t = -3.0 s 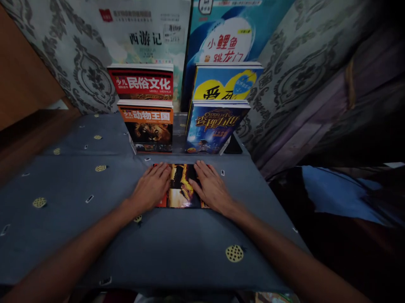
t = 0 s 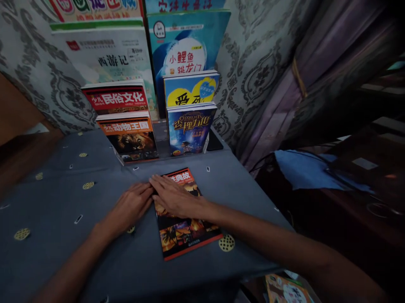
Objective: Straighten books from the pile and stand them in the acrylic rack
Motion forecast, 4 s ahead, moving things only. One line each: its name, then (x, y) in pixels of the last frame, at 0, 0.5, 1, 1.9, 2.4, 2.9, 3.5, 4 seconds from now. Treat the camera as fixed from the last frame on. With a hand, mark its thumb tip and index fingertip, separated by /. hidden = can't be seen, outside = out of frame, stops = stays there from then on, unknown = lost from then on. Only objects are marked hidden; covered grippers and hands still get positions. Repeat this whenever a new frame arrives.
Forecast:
paperback book with red title band and Great Wall cover (名胜典故): (184, 209) (182, 209) (182, 210) (181, 210) (180, 210) (179, 212) (179, 235) (176, 230)
left hand: (152, 196)/(159, 190) (155, 196)/(159, 188) (172, 191)/(176, 182) (215, 248)/(226, 236) (215, 258)/(224, 240) (192, 275)/(207, 252) (147, 293)/(178, 277) unknown
right hand: (152, 197)/(148, 181) (183, 184)/(175, 172) (188, 173)/(177, 167) (186, 176)/(177, 169) (183, 185)/(177, 175) (185, 192)/(179, 180) (191, 222)/(184, 199) (210, 251)/(193, 216)

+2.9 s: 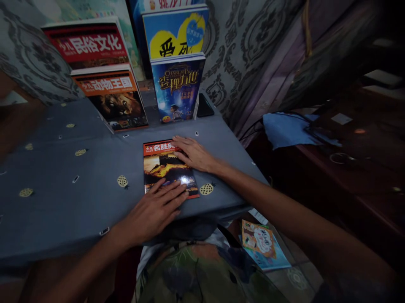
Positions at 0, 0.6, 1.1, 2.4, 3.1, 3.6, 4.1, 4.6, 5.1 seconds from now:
paperback book with red title band and Great Wall cover (名胜典故): (168, 168) (168, 185) (163, 177) (174, 153) stops
left hand: (178, 210)/(190, 194) (142, 224)/(167, 213) unknown
right hand: (174, 153)/(169, 144) (178, 176)/(173, 159) (191, 190)/(179, 168) (144, 142)/(144, 134) (184, 127)/(176, 122) (186, 122)/(177, 120) (182, 127)/(175, 125) (181, 129)/(174, 127) (178, 140)/(174, 130)

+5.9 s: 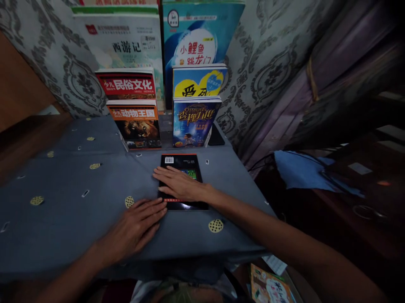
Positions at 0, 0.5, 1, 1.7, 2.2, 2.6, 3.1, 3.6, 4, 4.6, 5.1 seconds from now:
paperback book with red title band and Great Wall cover (名胜典故): (182, 180) (180, 180) (179, 182) (179, 184) (184, 228) (184, 227) (180, 174) (178, 183) stops
left hand: (155, 224)/(171, 211) (155, 224)/(169, 211) (155, 224)/(168, 212) (165, 175)/(170, 165) (160, 221)/(168, 205) (147, 221)/(162, 205) (159, 182)/(160, 181) (158, 178)/(160, 170) (161, 180)/(162, 169) (174, 185)/(178, 176) (192, 187)/(200, 179)
right hand: (157, 190)/(150, 177) (181, 165)/(181, 153) (185, 210)/(181, 185) (185, 222)/(180, 192) (210, 265)/(187, 252) (210, 250)/(195, 230) (191, 164)/(189, 152) (182, 174)/(176, 160) (172, 172)/(165, 161) (186, 154)/(179, 149) (186, 152)/(179, 149)

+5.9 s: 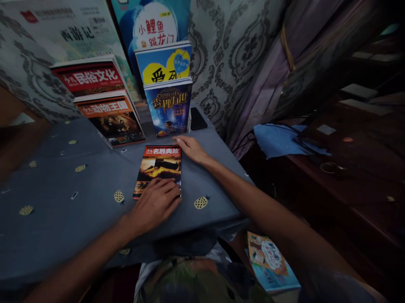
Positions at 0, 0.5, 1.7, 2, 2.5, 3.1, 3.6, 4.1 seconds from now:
paperback book with red title band and Great Wall cover (名胜典故): (159, 171) (159, 171) (153, 167) (152, 167) (153, 169) (153, 174) (169, 174) (169, 175)
left hand: (181, 197)/(181, 195) (181, 181)/(176, 176) (153, 177)/(157, 179) (151, 177)/(157, 175) (161, 186)/(160, 187) (160, 156)/(160, 149) (155, 157)/(150, 158) (155, 159)/(152, 157)
right hand: (175, 138)/(170, 139) (177, 135)/(171, 138) (179, 132)/(174, 139) (180, 129)/(175, 136) (180, 128)/(174, 137) (172, 145)/(173, 154) (175, 146)/(173, 150) (174, 154)/(171, 153)

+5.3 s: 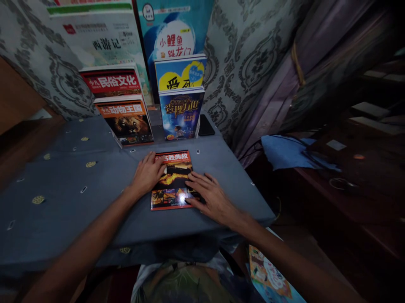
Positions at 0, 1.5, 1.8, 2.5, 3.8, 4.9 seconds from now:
paperback book with red title band and Great Wall cover (名胜典故): (173, 179) (165, 168) (146, 153) (150, 163) (151, 167) (159, 167)
left hand: (164, 165)/(165, 158) (145, 140)/(147, 143) unknown
right hand: (186, 198)/(182, 184) (177, 152)/(174, 149) (173, 138)/(165, 146) (173, 158)/(164, 157) (177, 163)/(165, 160) (178, 166)/(177, 172)

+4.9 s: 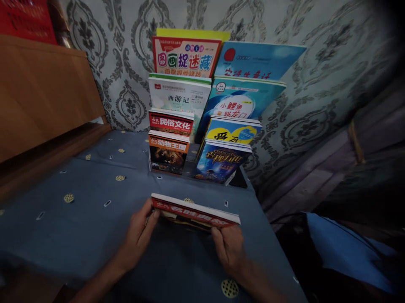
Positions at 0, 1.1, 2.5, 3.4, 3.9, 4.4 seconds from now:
paperback book with red title band and Great Wall cover (名胜典故): (191, 219) (194, 222) (164, 160) (169, 157) (168, 153) (163, 153)
left hand: (158, 210)/(163, 214) (157, 212)/(162, 218) (146, 154)/(147, 160) (152, 147)/(153, 152) (151, 144)/(150, 152) unknown
right hand: (212, 227)/(207, 231) (210, 230)/(208, 238) (180, 164)/(179, 171) (185, 161)/(181, 161) (187, 160)/(183, 155) (183, 155)/(180, 156)

